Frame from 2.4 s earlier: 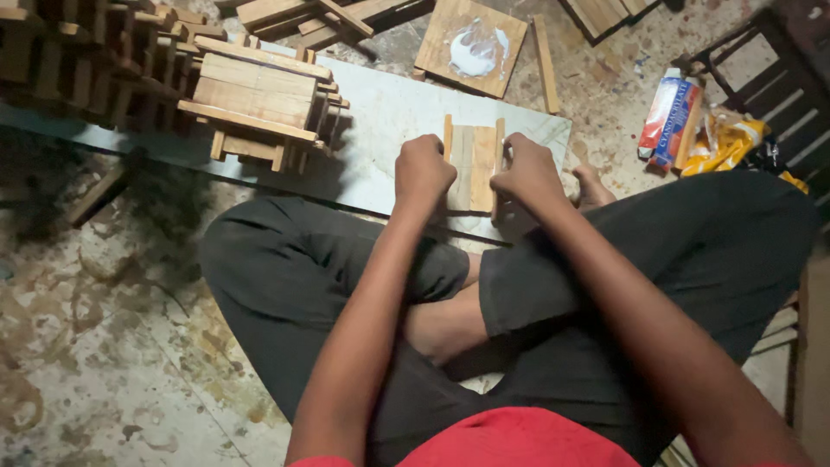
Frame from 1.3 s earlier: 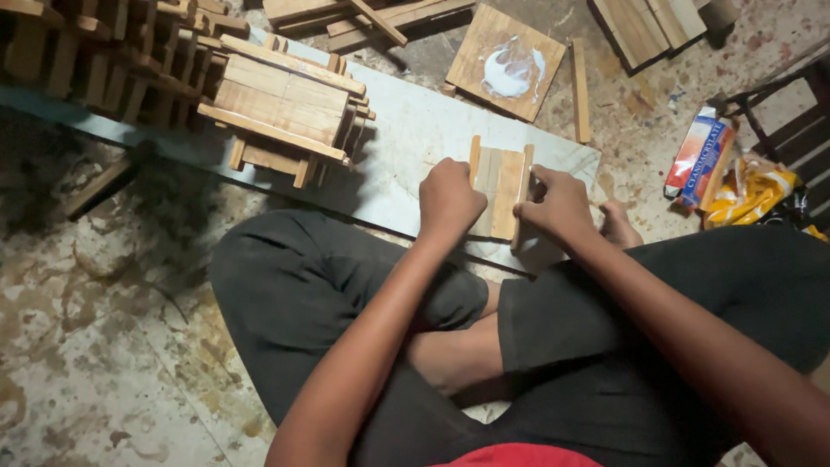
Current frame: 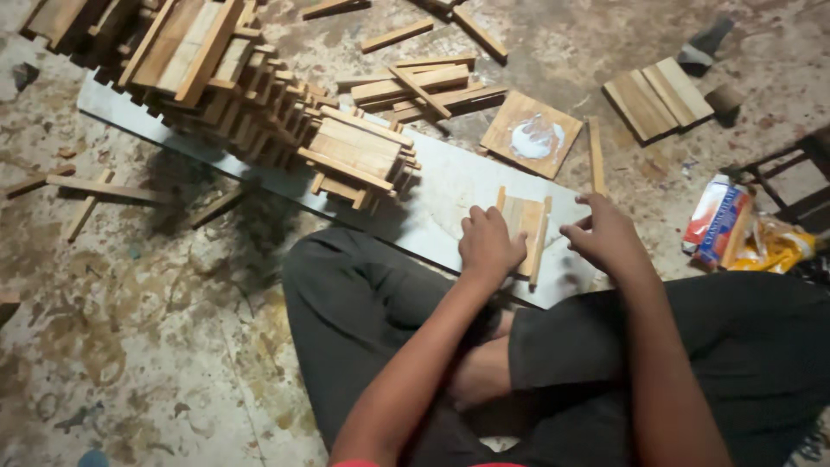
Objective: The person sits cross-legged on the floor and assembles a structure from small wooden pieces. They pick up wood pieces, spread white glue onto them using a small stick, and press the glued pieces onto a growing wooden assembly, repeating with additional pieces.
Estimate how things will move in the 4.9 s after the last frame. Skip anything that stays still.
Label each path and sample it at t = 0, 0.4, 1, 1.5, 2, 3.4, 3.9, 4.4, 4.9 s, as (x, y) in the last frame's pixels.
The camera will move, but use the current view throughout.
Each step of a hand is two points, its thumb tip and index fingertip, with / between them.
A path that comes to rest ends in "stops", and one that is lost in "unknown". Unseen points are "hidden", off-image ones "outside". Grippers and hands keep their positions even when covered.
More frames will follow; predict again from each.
wooden panel with two side rails: (523, 233) (526, 224) (525, 223) (524, 222) (507, 194) (364, 143) stops
left hand: (524, 239)/(494, 220) (550, 249)/(501, 194) (541, 249)/(497, 188) (539, 249)/(497, 187) (523, 219)/(477, 151) (372, 170)/(327, 93) (373, 170)/(321, 93) (372, 171)/(326, 92) (372, 174)/(343, 96)
right hand: (562, 230)/(581, 201) (581, 219)/(611, 184) (583, 222)/(610, 187) (583, 222)/(610, 186) (583, 222)/(608, 186) (556, 240)/(576, 203) (553, 242)/(572, 206) (550, 243)/(569, 208) (549, 245)/(566, 211)

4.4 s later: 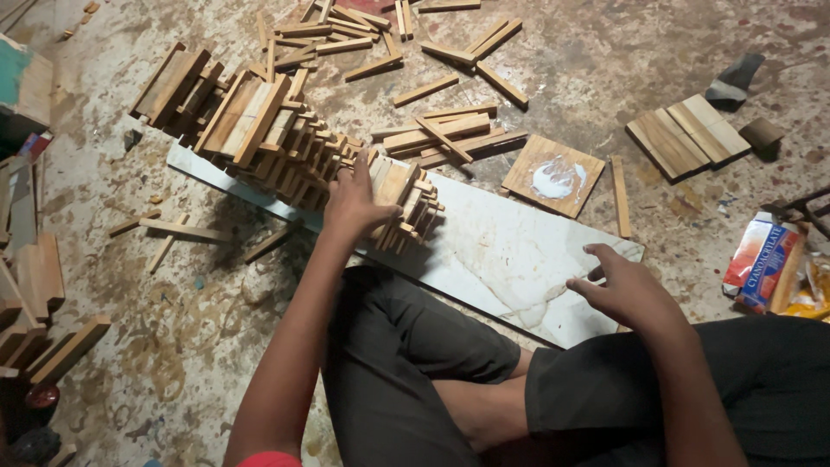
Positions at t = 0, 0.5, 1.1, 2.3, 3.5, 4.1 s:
wooden panel with two side rails: (389, 189) (392, 188) (393, 189) (370, 194) stops
flat rectangular wooden plank: (667, 144) (667, 144) (667, 144) (663, 141) (559, 202) (535, 273)
left hand: (398, 215)/(359, 147) (399, 217)/(373, 150) (401, 216)/(374, 153) (502, 239)/(514, 235) (500, 211)/(509, 191) (489, 239)/(505, 219)
right hand: (570, 283)/(591, 248) (569, 285)/(589, 251) (565, 290)/(584, 255) (627, 185)/(666, 154) (549, 223)/(611, 192) (522, 313)/(574, 267)

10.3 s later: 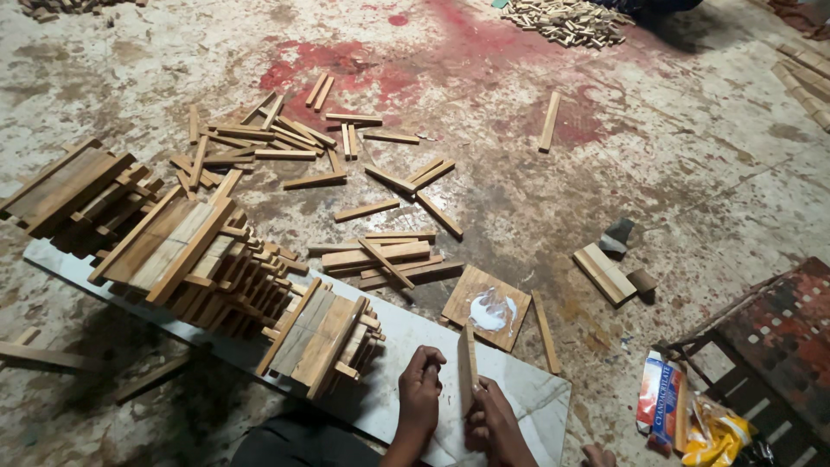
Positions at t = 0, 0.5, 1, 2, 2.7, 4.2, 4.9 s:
flat rectangular wooden plank: (467, 367) (468, 368) (468, 368) (468, 359) (447, 339) (434, 332) (440, 328)
left hand: (434, 368)/(442, 365) (443, 362)/(447, 352) (439, 359)/(439, 344) (439, 354)/(438, 337) (437, 341)/(421, 332) (427, 347)/(415, 341) (429, 348)/(420, 338)
right hand: (477, 388)/(468, 379) (480, 387)/(468, 380) (464, 400)/(486, 369) (477, 388)/(479, 364) (505, 312)/(516, 297) (536, 303)/(483, 301) (480, 328)/(442, 318)

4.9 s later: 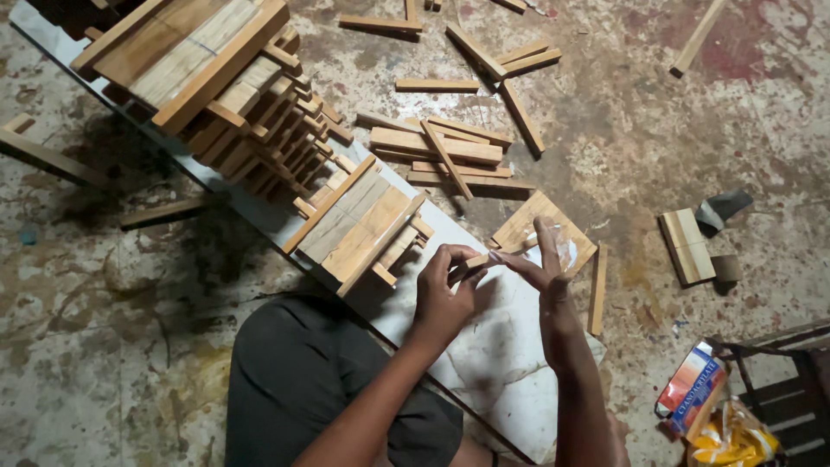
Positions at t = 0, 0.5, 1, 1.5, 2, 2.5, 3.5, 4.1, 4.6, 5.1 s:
flat rectangular wooden plank: (499, 253) (498, 259) (505, 262) (501, 261) (511, 254) (519, 276) (548, 323) (548, 323) (542, 344) (548, 388)
left hand: (479, 270)/(472, 257) (485, 272)/(476, 259) (487, 277)/(479, 263) (481, 277)/(476, 262) (489, 275)/(475, 264) (498, 288)/(482, 279) (519, 336)/(514, 324) (517, 339)/(508, 328) (507, 344)/(494, 330) (531, 369)/(553, 382)
right hand: (570, 278)/(509, 245) (579, 271)/(532, 243) (609, 268)/(589, 233) (518, 279)/(520, 247) (531, 283)/(559, 236) (529, 302)/(567, 251) (507, 398)/(534, 339) (537, 375)/(573, 323) (591, 365)/(638, 316) (590, 382)/(635, 310)

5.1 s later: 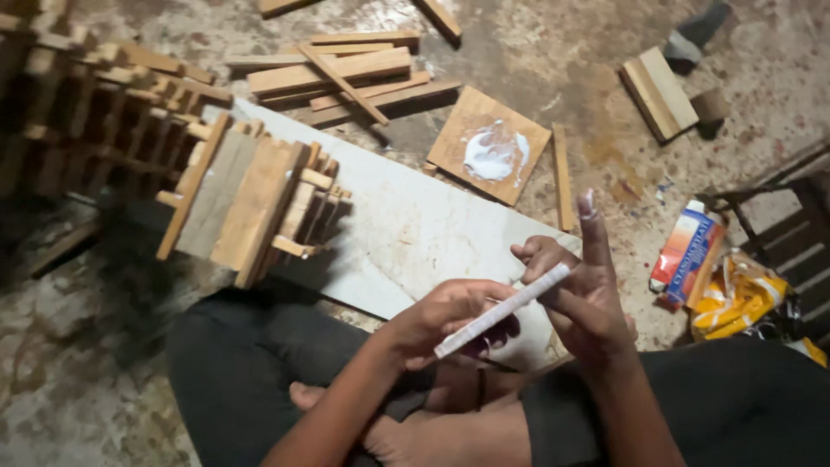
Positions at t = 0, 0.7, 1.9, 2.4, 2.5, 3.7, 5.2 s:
flat rectangular wooden plank: (503, 309) (478, 268) (438, 262) (446, 266) (446, 265) (440, 252) (447, 249)
left hand: (479, 295)/(514, 298) (465, 263)/(471, 252) (438, 262)/(457, 267) (442, 259)/(477, 259) (444, 258)/(479, 262) (439, 241)/(449, 276) (437, 233)/(445, 219)
right hand: (544, 292)/(584, 194) (523, 280)/(524, 221) (484, 312)/(461, 249) (530, 279)/(525, 206) (529, 279)/(526, 205) (445, 326)/(409, 306) (495, 320)/(452, 299)

